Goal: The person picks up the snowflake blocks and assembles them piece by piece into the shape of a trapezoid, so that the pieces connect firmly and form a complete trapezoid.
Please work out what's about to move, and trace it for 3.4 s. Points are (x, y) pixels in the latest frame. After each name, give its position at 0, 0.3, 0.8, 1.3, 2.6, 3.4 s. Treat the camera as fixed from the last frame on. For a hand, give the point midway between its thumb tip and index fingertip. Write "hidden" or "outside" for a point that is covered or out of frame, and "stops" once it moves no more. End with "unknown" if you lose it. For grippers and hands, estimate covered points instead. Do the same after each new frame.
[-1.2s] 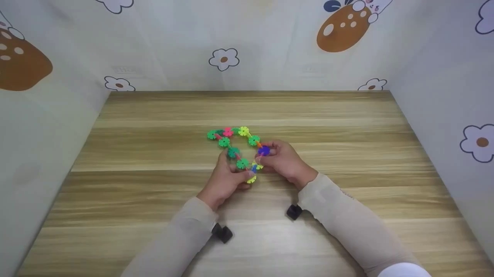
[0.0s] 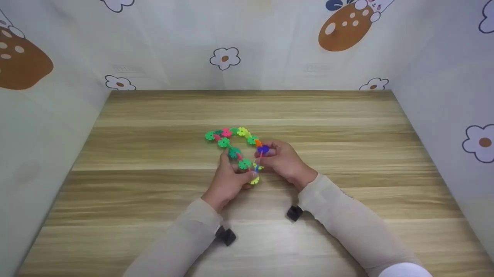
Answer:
right hand: (254, 157) (253, 156) (260, 153) (262, 149) (255, 152) unknown

